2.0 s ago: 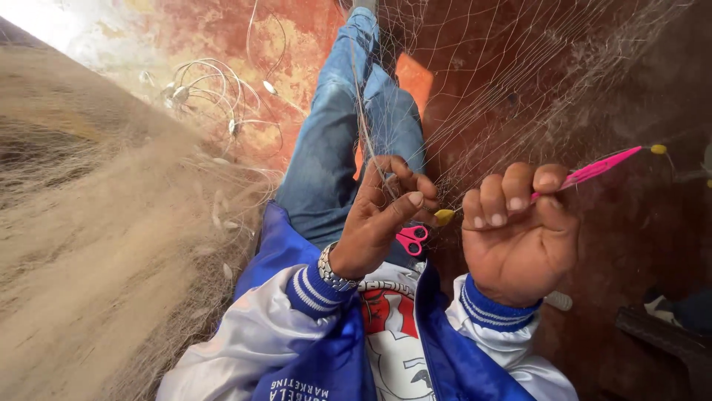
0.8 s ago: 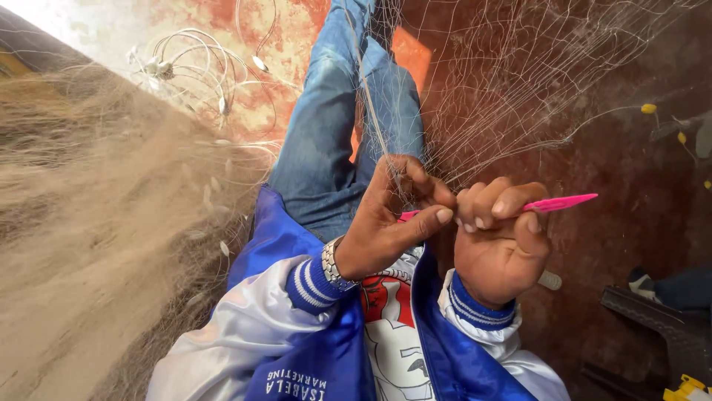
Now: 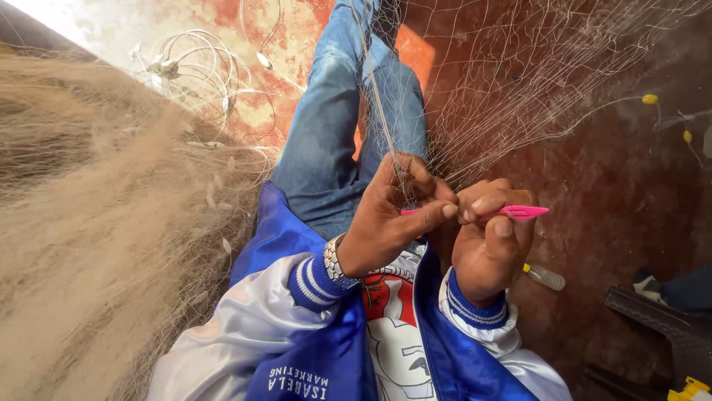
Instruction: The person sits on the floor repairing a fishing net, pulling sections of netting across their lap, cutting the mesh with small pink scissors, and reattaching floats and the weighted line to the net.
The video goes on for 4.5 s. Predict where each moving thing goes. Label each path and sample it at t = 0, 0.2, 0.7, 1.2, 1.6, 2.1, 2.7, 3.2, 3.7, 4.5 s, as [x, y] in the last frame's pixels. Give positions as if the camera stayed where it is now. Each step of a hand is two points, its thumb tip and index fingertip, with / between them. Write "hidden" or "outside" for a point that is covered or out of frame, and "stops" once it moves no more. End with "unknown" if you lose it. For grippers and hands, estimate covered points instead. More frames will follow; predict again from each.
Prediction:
pink netting needle: [512, 213] [515, 210] [521, 209] [483, 222] [499, 223] [484, 229] [480, 225] [476, 222] [478, 196] [446, 212]
left hand: [456, 212]/[431, 180] [451, 204]/[428, 177] [436, 197]/[415, 174] [438, 197]/[415, 173] [426, 179]/[415, 167] [426, 183]/[412, 172] [435, 196]/[414, 177] [434, 193]/[410, 178] [433, 195]/[405, 180] [444, 204]/[418, 188]
right hand: [504, 216]/[478, 207] [504, 215]/[478, 206] [501, 210]/[482, 206] [445, 195]/[451, 187] [467, 192]/[470, 186] [458, 194]/[461, 188] [456, 195]/[455, 189] [458, 209]/[473, 191] [464, 200]/[464, 196] [444, 212]/[444, 187]

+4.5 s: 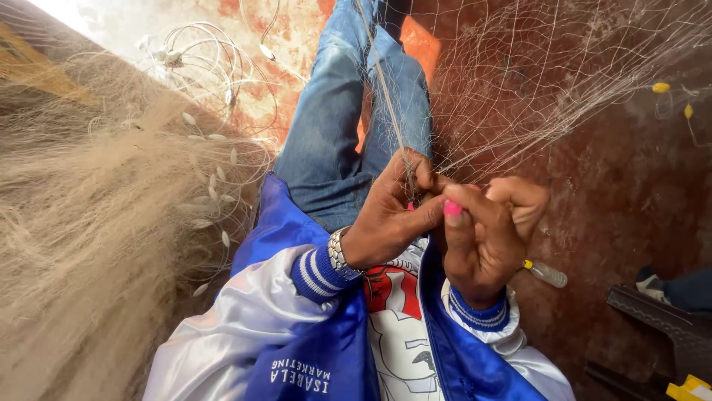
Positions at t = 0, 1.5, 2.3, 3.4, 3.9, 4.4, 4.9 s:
pink netting needle: [453, 208] [473, 207] [479, 215] [457, 204] [479, 217] [488, 303] [509, 299]
right hand: [451, 209]/[451, 184] [466, 209]/[460, 193] [473, 223]/[487, 191] [457, 211]/[465, 191] [472, 224]/[471, 199] [489, 335]/[487, 306] [502, 306]/[497, 278]

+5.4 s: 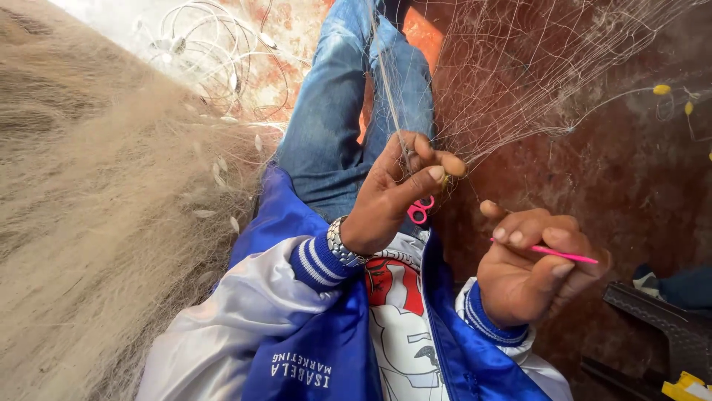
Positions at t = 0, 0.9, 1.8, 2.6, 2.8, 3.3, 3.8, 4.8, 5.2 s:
pink netting needle: [545, 251] [484, 198] [457, 188] [471, 278] [467, 251] [421, 237] [427, 226] [472, 195] [468, 192]
fishing net with yellow floats: [489, 102] [488, 103] [493, 105] [501, 97] [494, 89] [485, 76] [479, 79] [500, 111] [497, 110]
left hand: [436, 177]/[427, 159] [442, 177]/[419, 169] [452, 179]/[435, 176] [461, 182]/[461, 181] [451, 161]/[452, 158] [440, 141]/[438, 142] [426, 136]/[427, 141] [421, 136]/[428, 145] [426, 145]/[434, 151]
right hand: [564, 267]/[556, 243] [482, 199]/[487, 184] [458, 191]/[463, 172] [473, 282]/[472, 268] [465, 259]/[467, 243] [418, 249]/[399, 227] [417, 238]/[407, 231] [476, 197]/[470, 179] [469, 198]/[468, 177]

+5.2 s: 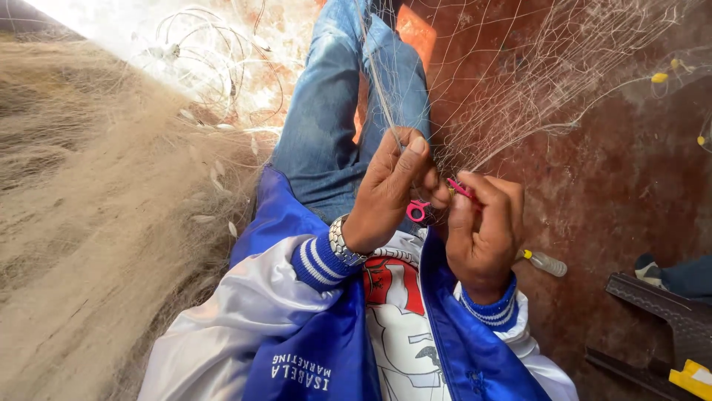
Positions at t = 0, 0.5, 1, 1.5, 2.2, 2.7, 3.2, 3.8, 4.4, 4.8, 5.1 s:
pink netting needle: [461, 189] [450, 191] [513, 267] [465, 168] [558, 301] [621, 371] [587, 319] [456, 188] [437, 207] [547, 241] [471, 222]
fishing net with yellow floats: [487, 106] [490, 106] [484, 106] [484, 101] [481, 100] [486, 99] [490, 96] [495, 90] [496, 103] [489, 105] [481, 103]
left hand: [418, 143]/[426, 149] [441, 172]/[432, 153] [428, 158]/[420, 147] [430, 162]/[423, 150] [435, 191]/[425, 152] [436, 185]/[420, 149] [439, 188]/[427, 159] [424, 168]/[410, 154] [445, 182]/[430, 165] [434, 197]/[424, 156] [440, 193]/[419, 150]
right hand: [462, 196]/[460, 175] [453, 196]/[452, 177] [509, 257]/[498, 277] [476, 175]/[475, 160] [554, 334]/[563, 314] [629, 381]/[625, 367] [613, 331]/[609, 316] [456, 196]/[452, 180] [434, 209]/[436, 192] [531, 249]/[519, 225] [456, 226]/[448, 214]

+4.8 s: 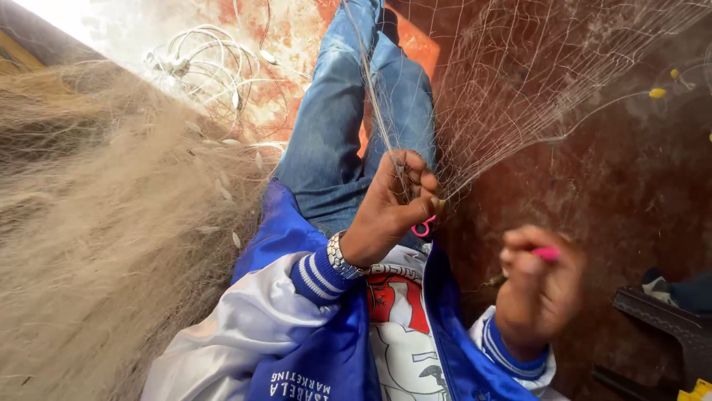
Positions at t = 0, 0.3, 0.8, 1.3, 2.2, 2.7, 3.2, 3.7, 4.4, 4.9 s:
pink netting needle: [545, 254] [470, 232] [479, 241] [496, 235] [404, 185] [405, 185] [407, 187] [417, 201] [412, 199] [416, 205]
small pink scissors: [423, 226] [423, 226] [423, 226] [423, 226] [423, 226] [407, 214] [464, 223] [459, 206] [469, 209] [472, 208]
fishing net with yellow floats: [487, 117] [480, 115] [477, 119] [476, 117] [476, 104] [475, 109] [474, 108] [481, 118] stops
left hand: [433, 207]/[423, 167] [439, 203]/[419, 161] [441, 205]/[424, 160] [444, 203]/[430, 167] [390, 152]/[397, 150] [387, 149]/[395, 147] [393, 157]/[400, 154] [413, 179]/[418, 174] [405, 167]/[411, 168] [416, 181]/[427, 178]
right hand: [528, 262]/[517, 237] [455, 236]/[448, 224] [459, 241]/[447, 235] [466, 233]/[458, 220] [419, 210]/[423, 211] [398, 214]/[404, 208] [472, 233]/[461, 217] [453, 205]/[457, 193] [463, 204]/[467, 195] [462, 207]/[481, 192]

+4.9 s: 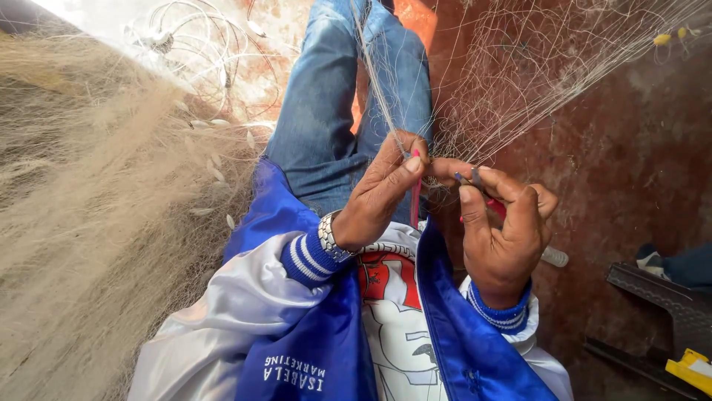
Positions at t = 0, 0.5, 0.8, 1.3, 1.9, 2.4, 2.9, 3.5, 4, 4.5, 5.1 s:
pink netting needle: [416, 189] [414, 188] [413, 188] [412, 187] [413, 185] [388, 108] [392, 9] [453, 22] [518, 22] [498, 67] [504, 108]
small pink scissors: [483, 194] [479, 190] [478, 191] [481, 193] [482, 191] [436, 201] hidden hidden hidden hidden hidden
fishing net with yellow floats: [489, 95] [487, 96] [487, 97] [486, 96] [489, 96] [506, 23] outside outside outside outside outside
left hand: [416, 163]/[428, 160] [415, 161]/[425, 160] [413, 158]/[419, 162] [415, 159]/[425, 156] [417, 158]/[426, 155] [374, 64]/[381, 65] outside outside [519, 27]/[518, 30] [496, 69]/[496, 70] [485, 33]/[495, 34]
right hand: [464, 191]/[484, 175] [462, 185]/[476, 174] [461, 184]/[475, 173] [460, 184]/[474, 173] [464, 179]/[474, 171] [416, 198]/[417, 185] [358, 193]/[361, 191] [337, 192]/[345, 191] [498, 138]/[500, 127] [473, 106]/[493, 95] [516, 109]/[517, 101]

